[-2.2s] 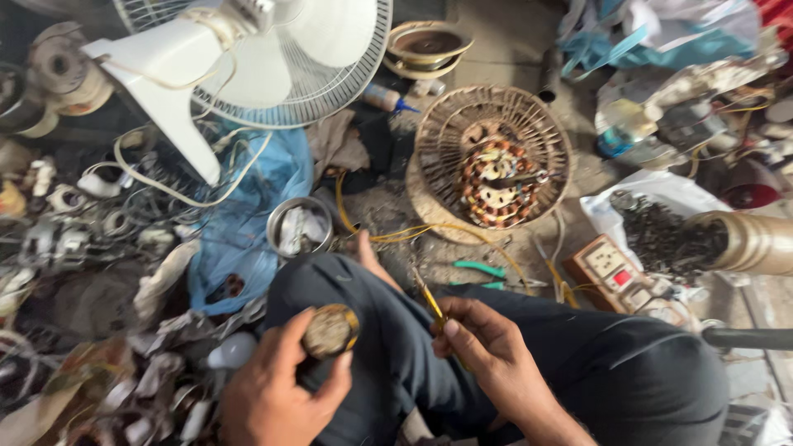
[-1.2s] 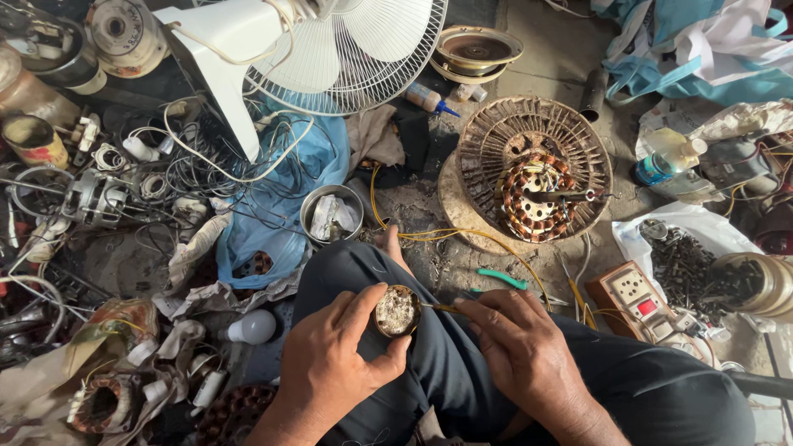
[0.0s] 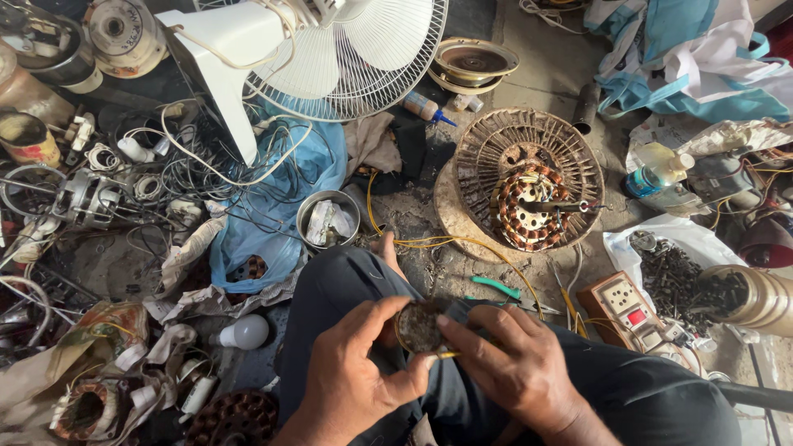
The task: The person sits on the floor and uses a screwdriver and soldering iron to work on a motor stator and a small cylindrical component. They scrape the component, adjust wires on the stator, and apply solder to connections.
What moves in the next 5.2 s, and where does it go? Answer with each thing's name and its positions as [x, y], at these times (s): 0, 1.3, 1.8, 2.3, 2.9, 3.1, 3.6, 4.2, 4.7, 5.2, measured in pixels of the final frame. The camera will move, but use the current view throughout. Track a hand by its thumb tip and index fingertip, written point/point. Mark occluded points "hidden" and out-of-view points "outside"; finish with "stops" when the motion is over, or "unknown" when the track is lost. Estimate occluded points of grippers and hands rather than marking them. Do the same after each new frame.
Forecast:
small round yellow-rimmed tin: [420, 327] [418, 314] [415, 311] [407, 314] [402, 311] [401, 311] [393, 310] [350, 328] [359, 333] [359, 333]
yellow screwdriver: [449, 354] [460, 312] [469, 313] [464, 319] [476, 299] [495, 301] [503, 295] [462, 331] [460, 346] [470, 329]
left hand: [431, 353]/[407, 300] [430, 342]/[401, 285] [426, 341]/[398, 280] [421, 344]/[393, 283] [416, 342]/[387, 281] [414, 342]/[386, 281] [403, 342]/[376, 285] [359, 354]/[326, 296] [456, 334]/[458, 319] [461, 339]/[451, 297]
right hand: [458, 352]/[443, 319] [473, 328]/[463, 293] [481, 325]/[471, 305] [478, 326]/[461, 315] [470, 316]/[457, 285] [484, 313]/[468, 286] [482, 309]/[474, 281] [466, 328]/[444, 321] [479, 353]/[456, 336] [472, 350]/[469, 322]

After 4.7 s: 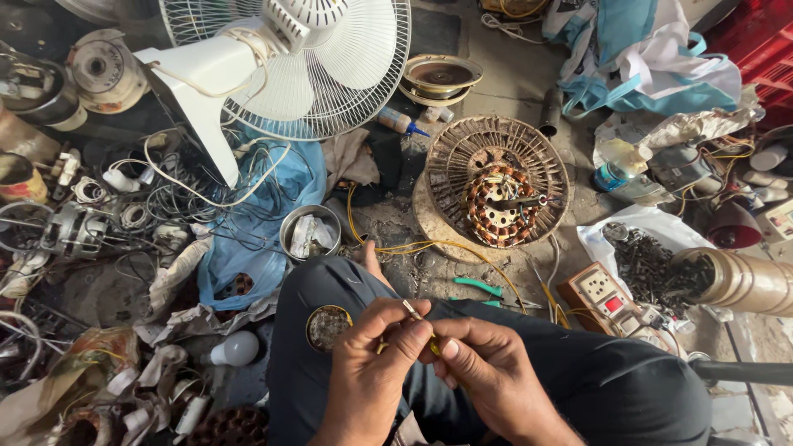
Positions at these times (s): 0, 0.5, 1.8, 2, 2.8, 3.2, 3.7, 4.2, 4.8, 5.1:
yellow screwdriver: [431, 341] [439, 324] [570, 281] [574, 282] [577, 285] [577, 283] [577, 286] [576, 290] [573, 292] [594, 282]
left hand: [424, 328]/[426, 314] [431, 334]/[419, 295] [454, 244]/[476, 205] [456, 247]/[475, 214] [460, 265]/[470, 215] [459, 259]/[473, 211] [485, 234]/[480, 206] [495, 219]/[483, 218] [480, 205]/[479, 202] [395, 202]/[473, 204]
right hand: [448, 345]/[428, 332] [443, 343]/[439, 317] [583, 267]/[578, 260] [589, 268]/[582, 262] [594, 270]/[586, 266] [592, 268]/[584, 264] [593, 270]/[585, 266] [593, 273]/[587, 270] [587, 277]/[582, 273] [568, 274]/[569, 265]

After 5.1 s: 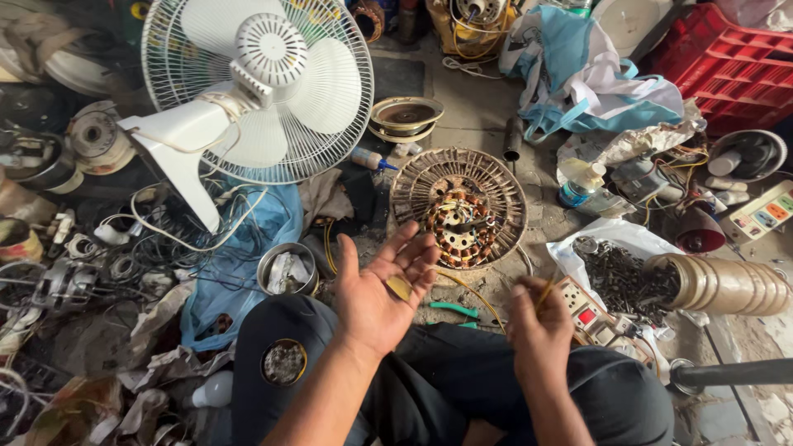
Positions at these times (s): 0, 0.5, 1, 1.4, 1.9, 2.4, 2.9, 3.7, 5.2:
small round yellow-rimmed tin: [284, 362] [284, 362] [284, 362] [271, 367] [189, 372] hidden hidden hidden hidden
yellow screwdriver: [544, 295] [463, 362] [403, 381] [323, 349] [454, 336] [443, 417] [443, 417] [443, 417] hidden
small coil of solder wire: hidden hidden hidden hidden hidden hidden hidden [420, 301] [440, 291]
small flat yellowish-brown scrap: [399, 287] [415, 363] [361, 399] [275, 376] hidden hidden hidden hidden hidden
left hand: [338, 236]/[411, 231] [357, 351]/[370, 318] [265, 418]/[191, 378] [271, 398]/[215, 368] [204, 394]/[151, 369] [231, 443]/[241, 393] [232, 435]/[245, 377] [410, 295]/[416, 277] [424, 295]/[435, 304]
right hand: [516, 289]/[519, 281] [422, 373]/[423, 365] [367, 408]/[378, 401] [282, 379]/[295, 367] [433, 344]/[437, 328] [421, 355]/[418, 342] [398, 299]/[399, 297] [425, 320]/[418, 304] [461, 283]/[458, 256]

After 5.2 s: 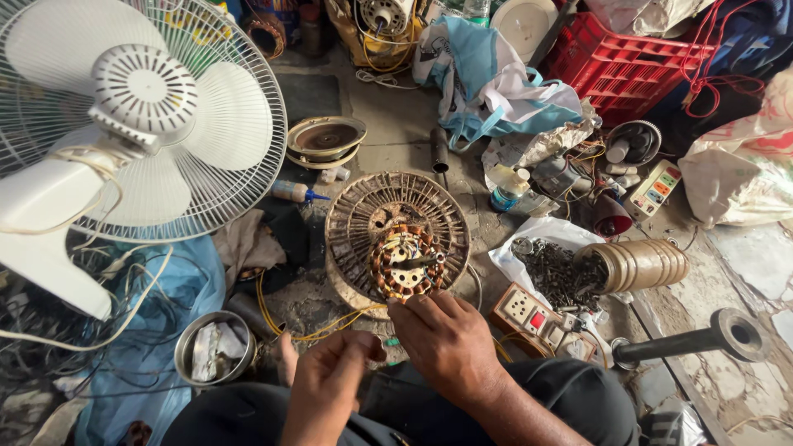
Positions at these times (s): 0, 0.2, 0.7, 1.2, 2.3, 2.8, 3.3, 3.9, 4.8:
small coil of solder wire: [378, 337] [386, 319] [292, 297] [290, 301] [300, 267] [289, 261] [297, 264] stops
left hand: [362, 341]/[375, 347] [383, 334]/[385, 348] [279, 302]/[284, 302] [288, 304]/[286, 292] [296, 267]/[286, 268] [288, 263]/[278, 265] [292, 265]/[283, 268] stops
right hand: [399, 328]/[390, 302] [403, 320]/[391, 288] [464, 195]/[462, 189] [455, 226]/[454, 216] [421, 329]/[408, 343] [413, 338]/[406, 319] stops

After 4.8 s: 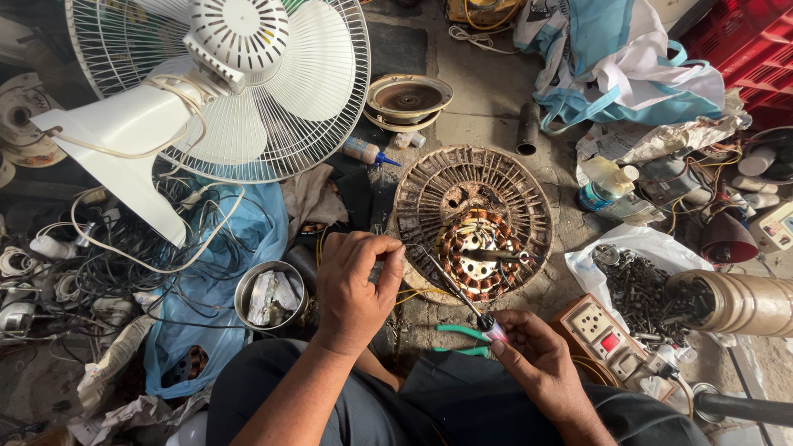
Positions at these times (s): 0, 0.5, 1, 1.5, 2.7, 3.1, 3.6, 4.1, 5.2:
soldering iron: [487, 322] [487, 321] [488, 321] [488, 323] [535, 321] [533, 320] [535, 322] [534, 321] [527, 323]
small coil of solder wire: [404, 247] [406, 249] [409, 251] [411, 254] [395, 252] [395, 252] [396, 252] [396, 253] [405, 322]
left hand: [401, 248]/[393, 246] [404, 250]/[396, 249] [407, 252]/[399, 251] [409, 253]/[401, 252] [392, 253]/[388, 249] [393, 254]/[389, 250] [392, 254]/[389, 251] [393, 255]/[389, 251] [403, 324]/[404, 316]
right hand: [497, 344]/[493, 323] [498, 344]/[493, 324] [496, 343]/[493, 324] [499, 344]/[496, 326] [558, 347]/[556, 322] [554, 346]/[555, 320] [555, 345]/[556, 321] [554, 342]/[555, 322] [545, 348]/[548, 325]

